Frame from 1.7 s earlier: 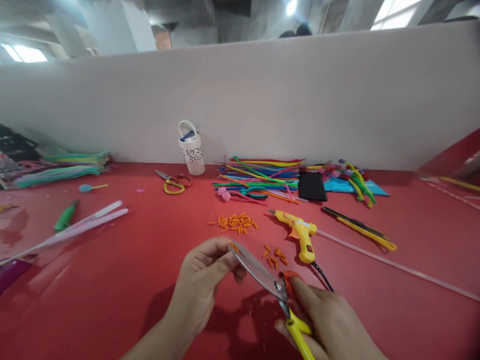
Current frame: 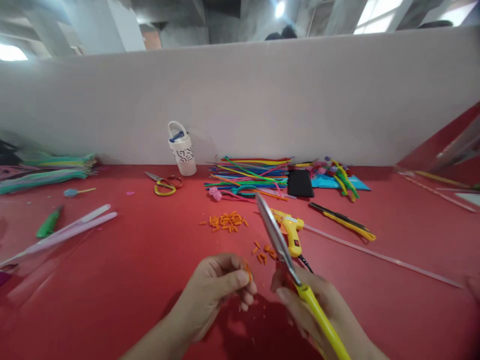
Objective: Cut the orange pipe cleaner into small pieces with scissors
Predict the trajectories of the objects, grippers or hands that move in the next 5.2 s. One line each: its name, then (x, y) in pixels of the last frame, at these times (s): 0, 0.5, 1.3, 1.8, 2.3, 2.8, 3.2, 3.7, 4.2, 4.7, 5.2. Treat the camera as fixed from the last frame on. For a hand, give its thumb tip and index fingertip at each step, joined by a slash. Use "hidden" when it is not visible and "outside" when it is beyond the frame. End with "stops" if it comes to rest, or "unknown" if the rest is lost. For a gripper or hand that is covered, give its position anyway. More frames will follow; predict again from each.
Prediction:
large scissors with yellow and red handles: (295, 280) (288, 274) (285, 274) (269, 291) (269, 293) (269, 294) (269, 292) (294, 273) (284, 280) (278, 283) (269, 287)
short orange pipe cleaner piece: (248, 273) (269, 295) (263, 286) (225, 242) (223, 243) (221, 244) (218, 244) (269, 298) (270, 296) (257, 278) (221, 241)
left hand: (250, 274)/(246, 278) (273, 307)/(271, 312) (260, 291)/(257, 294) (228, 251)/(224, 251) (227, 252)/(225, 247) (227, 251)/(226, 248) (226, 251)/(224, 249) (270, 303)/(271, 307) (273, 302)/(268, 300) (259, 283)/(255, 285) (228, 253)/(226, 248)
right hand: (274, 287)/(283, 301) (269, 292)/(276, 300) (270, 289)/(288, 298) (261, 312)/(281, 309) (266, 308)/(278, 306) (263, 308)/(280, 311) (264, 306)/(285, 311) (270, 289)/(271, 293) (279, 301)/(288, 302) (268, 298)/(291, 302) (263, 304)/(282, 302)

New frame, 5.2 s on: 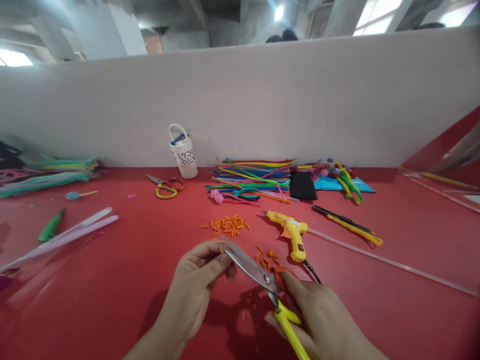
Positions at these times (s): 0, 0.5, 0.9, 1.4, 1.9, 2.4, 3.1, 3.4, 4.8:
large scissors with yellow and red handles: (274, 294) (274, 298) (273, 297) (274, 297) (275, 296) (297, 299) (296, 287) (306, 280) (299, 251)
short orange pipe cleaner piece: (223, 247) (222, 250) (222, 250) (220, 251) (218, 240) (273, 313) (275, 302) (273, 301) hidden
left hand: (231, 259)/(229, 254) (230, 259)/(230, 254) (229, 259)/(230, 257) (229, 258)/(229, 254) (222, 246)/(221, 248) (280, 327)/(274, 326) (278, 312)/(276, 320) (278, 314)/(271, 315) (244, 283)/(243, 294)
right hand: (267, 312)/(287, 310) (269, 315)/(286, 315) (270, 313)/(285, 313) (268, 311)/(288, 314) (273, 323)/(296, 316) (278, 313)/(280, 314) (277, 304)/(291, 312) (282, 293)/(289, 303) (298, 258)/(303, 265)

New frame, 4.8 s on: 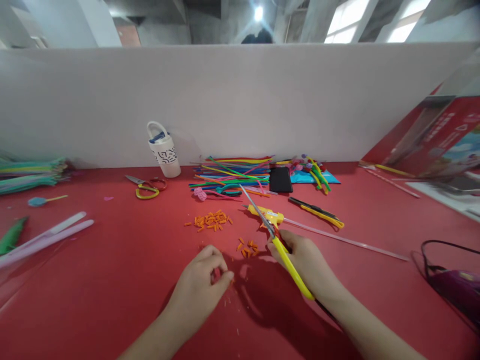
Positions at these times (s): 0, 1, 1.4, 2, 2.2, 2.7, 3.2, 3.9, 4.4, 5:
large scissors with yellow and red handles: (274, 238) (268, 248) (256, 249) (258, 258) (256, 266) (250, 280) (249, 280) (248, 280) (258, 274) (271, 266)
short orange pipe cleaner piece: hidden (195, 230) (242, 268) (227, 258) (217, 249) (202, 241) (201, 240) (200, 241) (213, 247) (249, 289)
left hand: (224, 273)/(223, 283) (196, 229)/(198, 232) (243, 269)/(237, 272) (231, 265)/(226, 266) (220, 255)/(218, 258) (204, 248)/(204, 249) (204, 245)/(205, 249) (203, 245)/(206, 250) (215, 252)/(216, 254) (252, 292)/(254, 297)
right hand: (272, 245)/(278, 250) (267, 253)/(279, 260) (248, 268)/(251, 271) (252, 271)/(265, 272) (249, 276)/(263, 274) (246, 289)/(261, 287) (242, 291)/(260, 290) (238, 291)/(259, 291) (251, 278)/(264, 288) (250, 282)/(252, 286)

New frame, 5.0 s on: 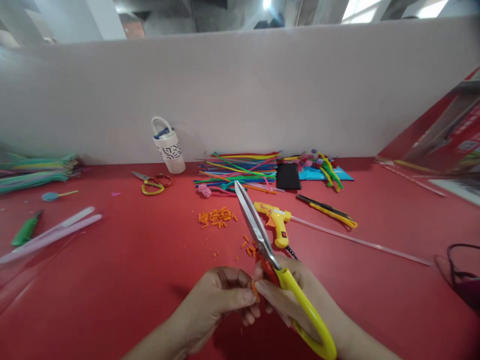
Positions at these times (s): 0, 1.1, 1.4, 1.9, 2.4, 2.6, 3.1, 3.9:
large scissors with yellow and red handles: (277, 267) (254, 277) (253, 277) (253, 277) (254, 276) (254, 275) (275, 262) (255, 277)
short orange pipe cleaner piece: (254, 290) (203, 235) (201, 235) (201, 237) (201, 237) (210, 240) (254, 288) (205, 234)
left hand: (257, 294)/(259, 298) (207, 242)/(208, 245) (206, 243)/(206, 248) (206, 242)/(206, 246) (206, 242)/(206, 243) (214, 247)/(214, 247) (256, 297)/(255, 297) (212, 242)/(212, 246)
right hand: (255, 283)/(257, 286) (252, 285)/(267, 285) (252, 282)/(267, 286) (252, 284)/(268, 287) (250, 285)/(270, 289) (249, 280)/(271, 288) (254, 279)/(259, 285) (246, 292)/(266, 288)

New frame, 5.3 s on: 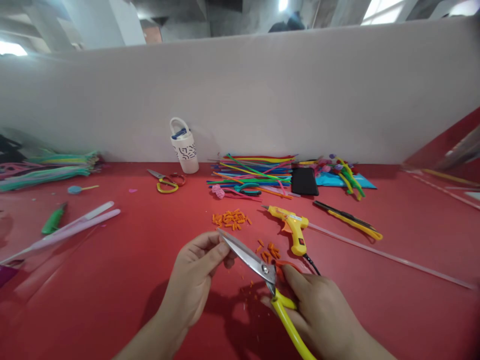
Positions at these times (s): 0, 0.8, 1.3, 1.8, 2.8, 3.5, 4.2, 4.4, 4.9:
large scissors with yellow and red handles: (271, 285) (294, 278) (279, 281) (269, 283) (269, 284) (295, 266) (298, 234) (308, 229) (292, 242)
short orange pipe cleaner piece: (221, 238) (272, 293) (240, 252) (223, 238) (222, 239) (275, 296) (291, 252) hidden hidden
left hand: (228, 246)/(230, 248) (278, 306)/(276, 303) (245, 259)/(243, 261) (228, 246)/(229, 250) (228, 246)/(230, 248) (277, 297)/(280, 303) (245, 253)/(245, 277) (233, 247)/(233, 246) (228, 228)/(232, 229)
right hand: (265, 297)/(287, 298) (273, 292)/(286, 300) (270, 296)/(293, 294) (265, 293)/(281, 291) (262, 296)/(284, 297) (274, 282)/(275, 289) (296, 246)/(296, 251) (299, 244)/(296, 248) (289, 251)/(308, 263)

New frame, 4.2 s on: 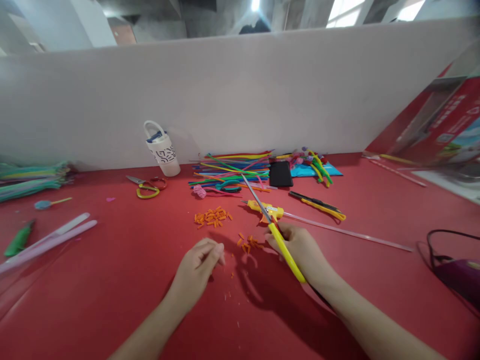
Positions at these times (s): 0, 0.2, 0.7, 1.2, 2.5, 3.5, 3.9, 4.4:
large scissors with yellow and red handles: (271, 224) (279, 218) (265, 232) (258, 235) (254, 260) (245, 274) stops
short orange pipe cleaner piece: hidden hidden (209, 222) (222, 239) (219, 244) (196, 235) stops
left hand: (222, 248)/(223, 269) (212, 243)/(212, 243) (209, 226)/(214, 227) (221, 236)/(220, 239) (219, 252)/(218, 255) (201, 243)/(201, 241) stops
right hand: (269, 235)/(270, 239) (271, 233)/(270, 236) (262, 240)/(278, 248) (254, 248)/(267, 255) (244, 275)/(261, 271) (245, 281)/(257, 279) stops

